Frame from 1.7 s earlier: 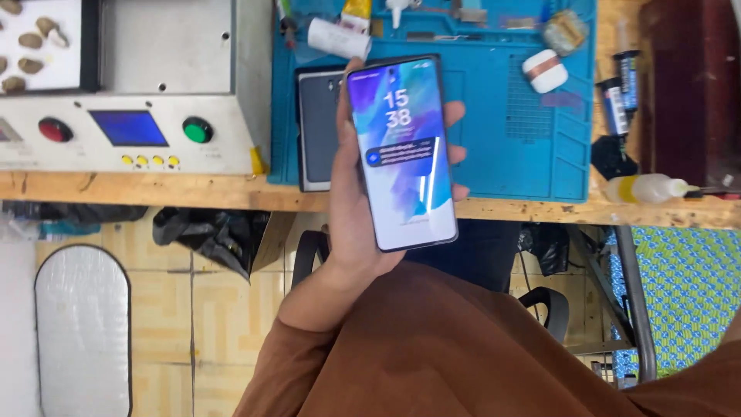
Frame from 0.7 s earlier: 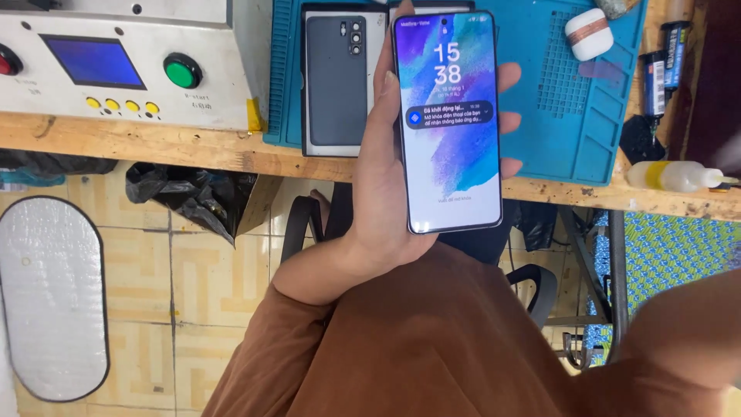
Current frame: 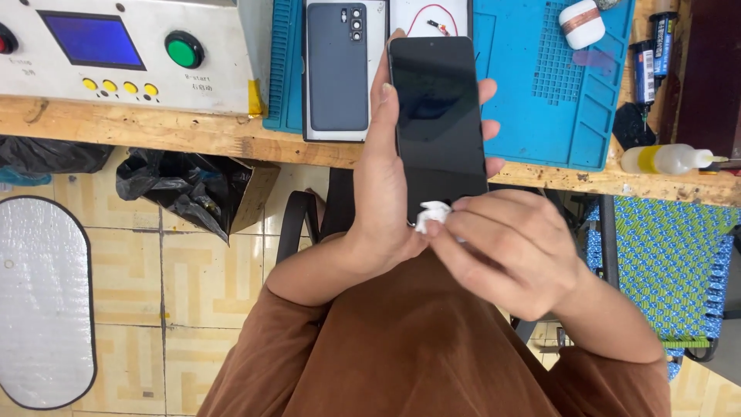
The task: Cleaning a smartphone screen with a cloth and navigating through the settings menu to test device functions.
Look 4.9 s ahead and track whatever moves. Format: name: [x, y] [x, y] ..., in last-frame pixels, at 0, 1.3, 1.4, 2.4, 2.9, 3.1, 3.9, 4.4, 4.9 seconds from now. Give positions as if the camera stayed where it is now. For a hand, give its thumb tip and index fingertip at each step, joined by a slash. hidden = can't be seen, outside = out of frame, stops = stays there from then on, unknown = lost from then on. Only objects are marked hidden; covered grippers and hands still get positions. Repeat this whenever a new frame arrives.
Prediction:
smartphone: [438, 130] [422, 117] [443, 141] [482, 202] [460, 195] [477, 201] outside outside outside
small white cleaning cloth: [432, 217] [544, 213] [576, 217] [542, 127] [623, 141] [600, 151] [581, 100] outside outside
left hand: [389, 91]/[411, 44] [371, 85]/[390, 21] [397, 105]/[417, 34] [459, 165]/[481, 117] [427, 154]/[462, 97] [444, 155]/[484, 102] outside outside outside
right hand: [431, 219]/[436, 229] [541, 215]/[552, 222] [575, 223]/[590, 225] [523, 128]/[536, 120] [600, 143]/[624, 144] [591, 158]/[610, 154] [596, 102]/[598, 99] outside outside

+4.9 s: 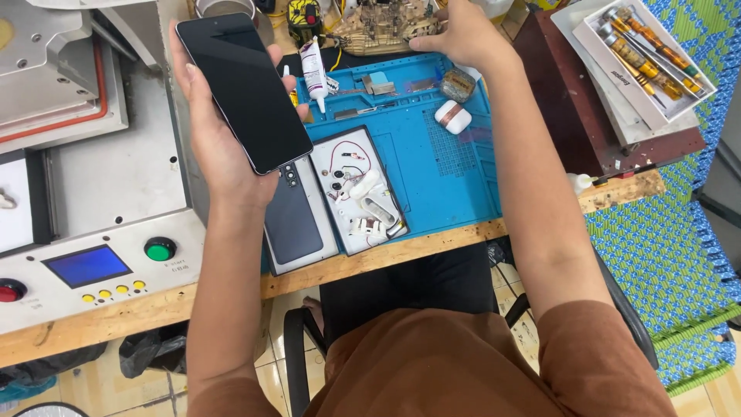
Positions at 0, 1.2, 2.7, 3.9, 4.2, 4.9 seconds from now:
smartphone: [244, 94] [249, 92] [329, 113] [323, 112] [335, 96] [378, 47]
left hand: [191, 72]/[178, 27] [197, 69]/[182, 26] [282, 97]/[288, 26] [272, 105]/[328, 82] [286, 102]/[285, 63] [274, 81]/[258, 35]
right hand: [412, 44]/outside [420, 52]/outside [376, 127]/[327, 139] [375, 102]/[311, 109] [376, 118]/[328, 90] [423, 47]/[361, 40]

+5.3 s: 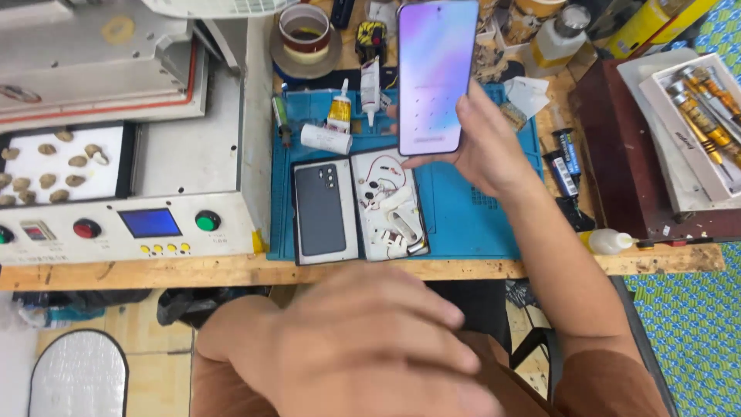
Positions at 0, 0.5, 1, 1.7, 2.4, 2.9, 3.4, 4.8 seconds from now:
smartphone: [435, 78] [461, 77] [411, 96] [394, 113] [404, 102] [405, 103] [443, 87] [429, 84]
left hand: [363, 366]/[435, 355] [382, 169]/[407, 150] [357, 108]/[366, 67] [379, 121]/[354, 77] [301, 88]/[263, 51] [339, 102]/[336, 63] [453, 399]/[482, 378] [420, 176]/[368, 95]
right hand: [453, 107]/[422, 75] [440, 104]/[447, 77] [409, 145]/[413, 82] [418, 148]/[396, 98] [435, 137]/[400, 89] [447, 127]/[401, 86] [499, 88]/[440, 63] [475, 94]/[429, 64]

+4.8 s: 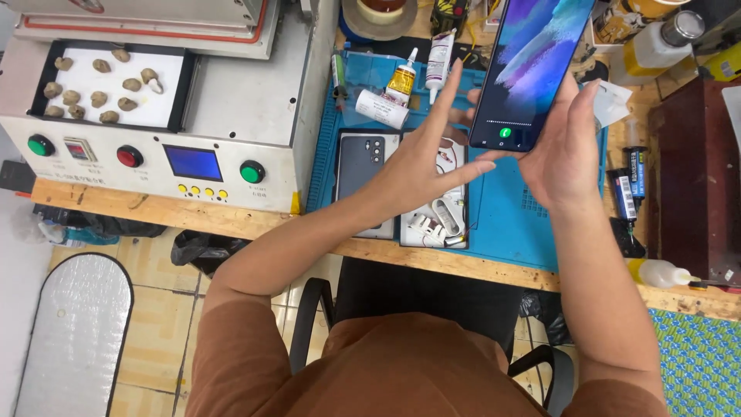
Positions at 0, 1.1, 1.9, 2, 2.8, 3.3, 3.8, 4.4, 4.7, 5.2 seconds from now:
smartphone: [530, 67] [489, 104] [496, 115] [497, 113] [490, 103] stops
left hand: [490, 166]/[456, 66] [481, 174]/[456, 69] [480, 183]/[466, 85] [480, 183]/[466, 85] [479, 179]/[452, 74] stops
right hand: [590, 87]/[530, 44] [511, 109]/[485, 90] [477, 124]/[486, 97] [492, 118]/[489, 93] [501, 128]/[494, 85] [502, 142]/[496, 91] [503, 144]/[497, 89] [492, 152]/[496, 90] [489, 146]/[495, 90] [497, 139]/[495, 91]

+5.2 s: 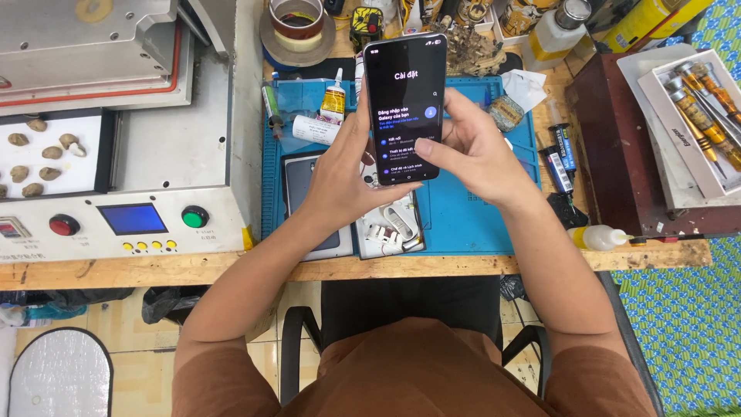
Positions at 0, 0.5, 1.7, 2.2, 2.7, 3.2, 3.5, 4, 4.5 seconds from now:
smartphone: [405, 110] [406, 110] [404, 109] [402, 110] [402, 109] [405, 108] [414, 116] [429, 133] [400, 108]
left hand: [418, 185]/[363, 88] [419, 185]/[363, 87] [417, 184]/[362, 88] [417, 184]/[363, 88] [416, 184]/[361, 87] [417, 184]/[364, 85] [419, 185]/[370, 88] [424, 185]/[396, 108] [417, 181]/[360, 88]
right hand: [417, 142]/[407, 98] [415, 141]/[406, 97] [426, 130]/[413, 111] [431, 126]/[412, 110] [431, 123]/[412, 109] [431, 120]/[416, 112] [440, 109]/[417, 102] [446, 102]/[430, 123] [441, 114]/[410, 108]

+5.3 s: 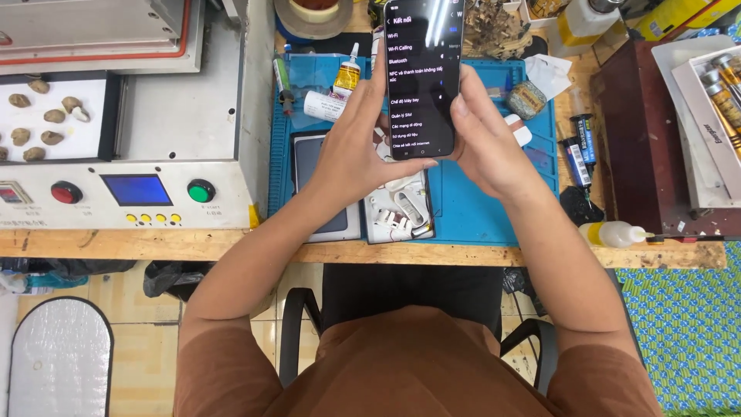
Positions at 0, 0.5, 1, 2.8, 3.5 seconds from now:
smartphone: [423, 76] [539, 64] [559, 59] [487, 44] [434, 71]
white earbuds case with brown band: [519, 130] [519, 130] [521, 137] [455, 163] [455, 163]
left hand: [434, 160]/[376, 51] [375, 90]/[363, 41] [531, 150]/[515, 103] [394, 192]/[388, 173] [447, 158]/[409, 56]
right hand: [454, 102]/[429, 63] [604, 37]/[562, 2] [627, 37]/outside [511, 60]/[490, 24] [441, 113]/[438, 57]

